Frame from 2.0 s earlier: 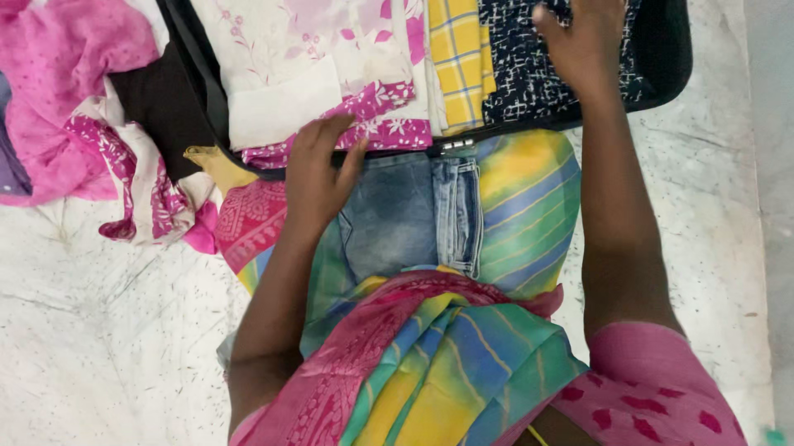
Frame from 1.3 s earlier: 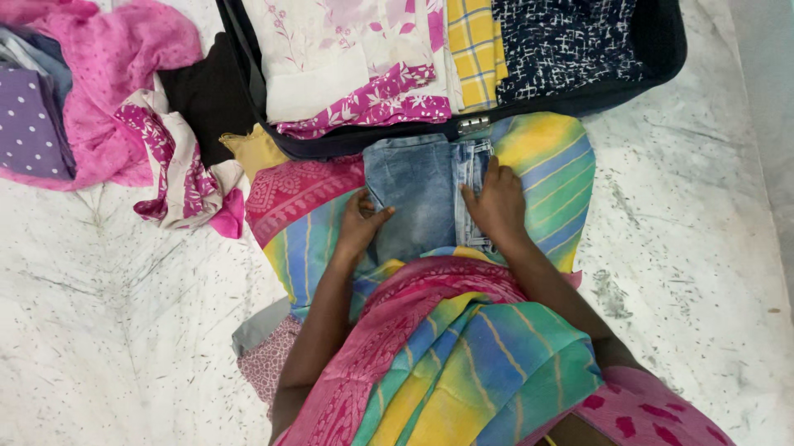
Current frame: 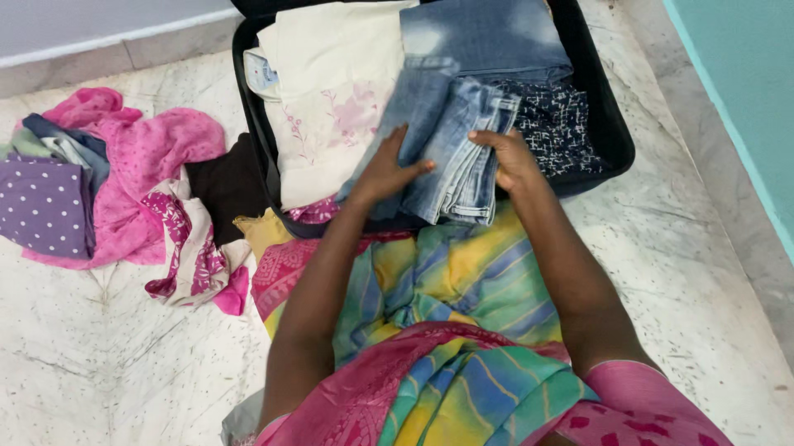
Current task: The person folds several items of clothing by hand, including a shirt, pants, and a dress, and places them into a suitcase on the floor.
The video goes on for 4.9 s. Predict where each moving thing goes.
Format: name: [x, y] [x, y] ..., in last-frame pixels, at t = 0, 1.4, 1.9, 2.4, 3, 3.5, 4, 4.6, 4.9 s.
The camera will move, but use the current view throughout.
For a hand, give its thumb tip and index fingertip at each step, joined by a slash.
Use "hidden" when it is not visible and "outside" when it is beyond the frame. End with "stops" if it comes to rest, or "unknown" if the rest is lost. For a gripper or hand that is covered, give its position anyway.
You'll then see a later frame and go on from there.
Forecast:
light blue denim jeans: [440, 146] [477, 146] [489, 136] [509, 135] [504, 135] [508, 141] [501, 136] stops
left hand: [428, 162]/[396, 117] [378, 158]/[359, 140] [371, 147]/[363, 137] [497, 173]/[489, 132] [508, 174]/[495, 122] [503, 160]/[485, 114] [480, 191]/[475, 165] [251, 198]/[237, 187] [174, 193]/[161, 186]
right hand: [476, 137]/[475, 125] [512, 116]/[532, 96] [410, 131]/[423, 102] [555, 132]/[577, 103] [533, 110]/[562, 77] [505, 121]/[527, 89] [492, 153]/[521, 117] [341, 170]/[343, 138] [287, 194]/[283, 163]

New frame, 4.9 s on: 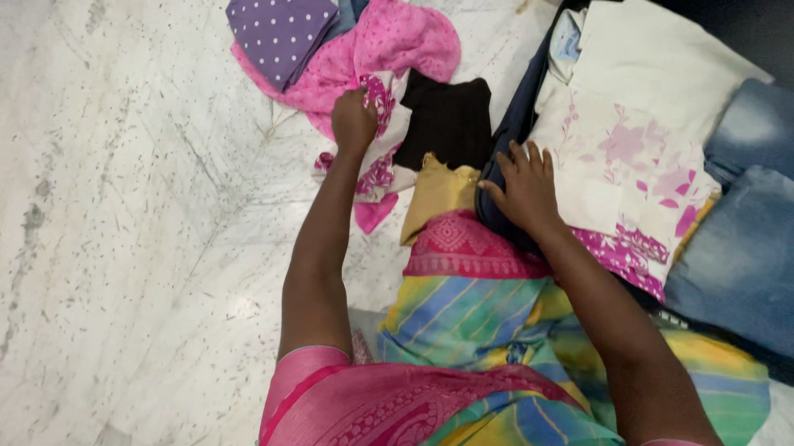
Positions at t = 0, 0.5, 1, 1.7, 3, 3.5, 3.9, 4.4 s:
purple polka-dot garment: [279, 35] [277, 29] [300, 28] [267, 239] [249, 227] outside outside outside
green leaf-print garment: outside outside outside [256, 170] [254, 213] stops
pink dotted cloth: [378, 52] [378, 52] [403, 47] [376, 170] [367, 191] stops
off-white folded garment: [321, 15] [321, 15] [358, 3] [318, 170] [294, 243] stops
dark blue garment: [347, 15] [347, 15] outside [303, 152] stops
left hand: [370, 103]/[364, 89] [347, 56]/[335, 37] [361, 64]/[356, 57] [359, 216]/[324, 197] [271, 202]/[265, 188] [450, 291]/[444, 218] [586, 329]/[602, 274] [600, 152]/[612, 104]
right hand: [483, 186]/[501, 153] [492, 199]/[496, 184] [491, 189]/[496, 178] [492, 178]/[496, 173] [498, 183]/[502, 181] [534, 294]/[506, 231] [633, 302]/[609, 273] outside

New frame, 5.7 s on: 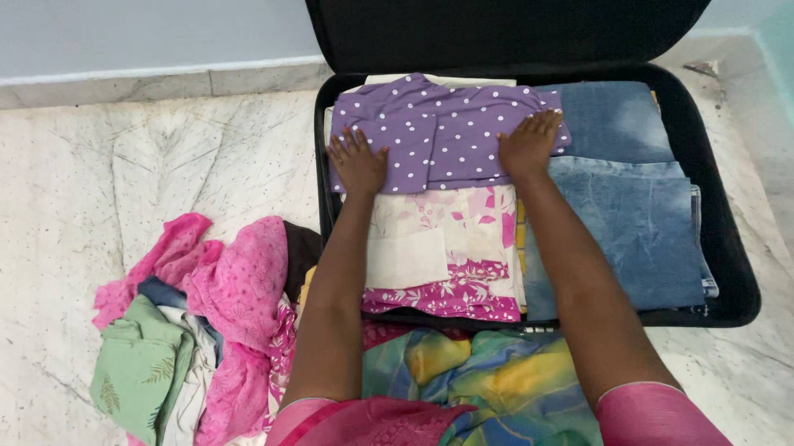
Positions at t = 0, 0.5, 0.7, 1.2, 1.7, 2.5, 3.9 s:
purple polka-dot garment: [444, 134] [439, 132] [444, 127] [453, 132] [438, 119] [404, 122] [405, 128]
left hand: [388, 145]/[360, 127] [398, 121]/[393, 132] [439, 89]/[439, 103] [391, 132]/[363, 127] [363, 102]/[355, 100] [387, 135]/[370, 109] [388, 136]/[375, 121]
right hand: [496, 133]/[524, 109] [485, 146]/[498, 132] [535, 115]/[520, 116] [526, 136]/[552, 113] [539, 141]/[549, 124] [403, 135]/[418, 108] [407, 134]/[406, 110]

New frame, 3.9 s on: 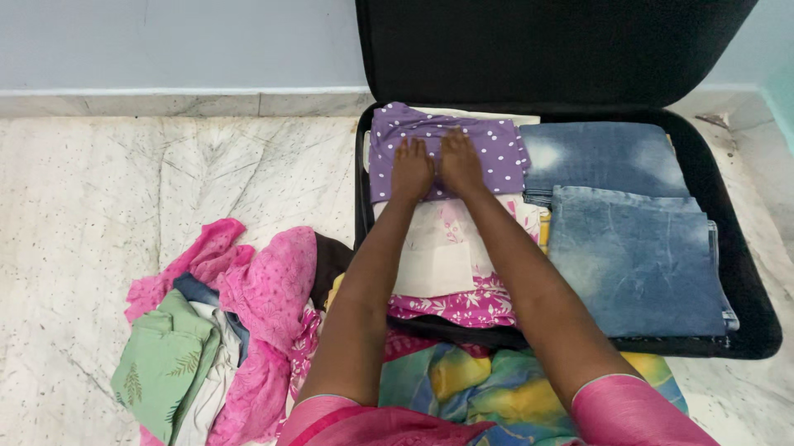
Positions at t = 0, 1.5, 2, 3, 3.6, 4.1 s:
green leaf-print garment: [164, 363] [164, 363] [164, 363] [164, 363] [140, 347] [89, 330]
left hand: [426, 158]/[413, 142] [408, 140]/[371, 120] [422, 185]/[404, 161] [225, 302]/[179, 300] [184, 309]/[171, 301] [74, 353]/[86, 325]
right hand: [445, 157]/[446, 134] [451, 139]/[479, 118] [430, 189]/[442, 161] [406, 246]/[411, 226] [362, 280]/[360, 260] [348, 301]/[344, 276]

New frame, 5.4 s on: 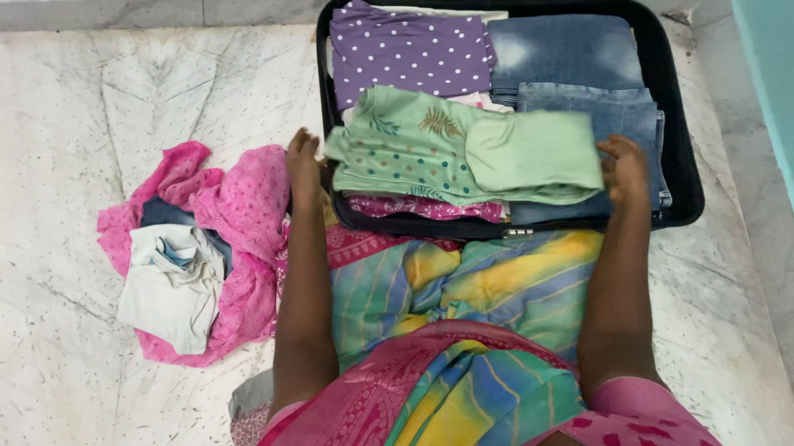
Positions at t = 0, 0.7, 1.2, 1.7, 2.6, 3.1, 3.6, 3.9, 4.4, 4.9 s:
green leaf-print garment: [462, 154] [467, 159] [457, 160] [410, 156] [423, 152] [413, 153] [420, 162] [418, 171] [425, 156] [417, 174]
left hand: [313, 138]/[307, 127] [449, 189]/[434, 155] [488, 201]/[475, 159] [346, 129]/[379, 133] [408, 161]/[397, 132] [414, 144]/[404, 118] [419, 161]/[396, 121] [428, 217]/[411, 152] [427, 149]/[404, 110] [418, 141]/[400, 114]
right hand: [613, 142]/[610, 136] [498, 166]/[526, 136] [553, 166]/[562, 158] [428, 169]/[427, 141] [478, 154]/[489, 128] [415, 148]/[430, 121] [447, 148]/[473, 121] [418, 199]/[426, 159] [447, 150]/[473, 117] [421, 144]/[443, 117]

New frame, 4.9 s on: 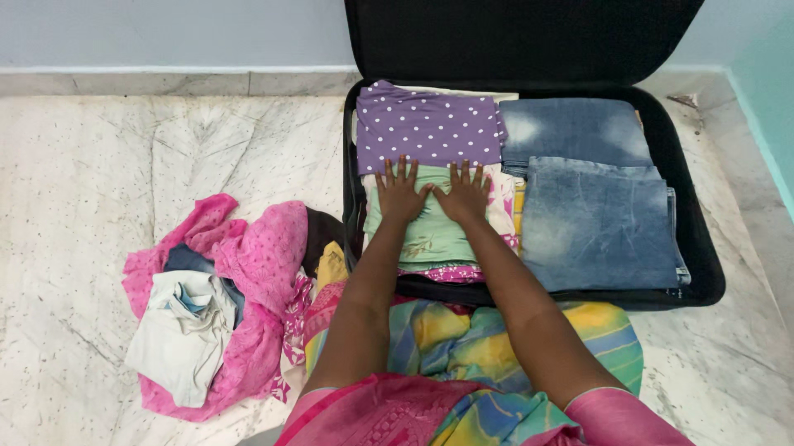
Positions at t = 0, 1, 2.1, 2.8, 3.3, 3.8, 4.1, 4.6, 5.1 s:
green leaf-print garment: [428, 217] [426, 201] [426, 192] [420, 199] [418, 203] [421, 195] [428, 185] stops
off-white folded garment: [181, 332] [181, 332] [181, 332] [181, 332] [181, 332] [181, 332] [181, 332] [181, 332] [186, 300]
left hand: [430, 184]/[414, 158] [428, 254]/[410, 195] [420, 178]/[396, 154] [442, 260]/[422, 201] [432, 186]/[426, 162] [429, 186]/[411, 163] [433, 208]/[413, 182] [251, 228]/[216, 229] [245, 260]/[196, 270]
right hand: [434, 187]/[455, 161] [444, 252]/[454, 199] [449, 180]/[471, 159] [439, 251]/[448, 204] [435, 188]/[442, 166] [432, 185]/[450, 164] [439, 192]/[461, 167] [426, 208]/[445, 180] [428, 210]/[447, 181]

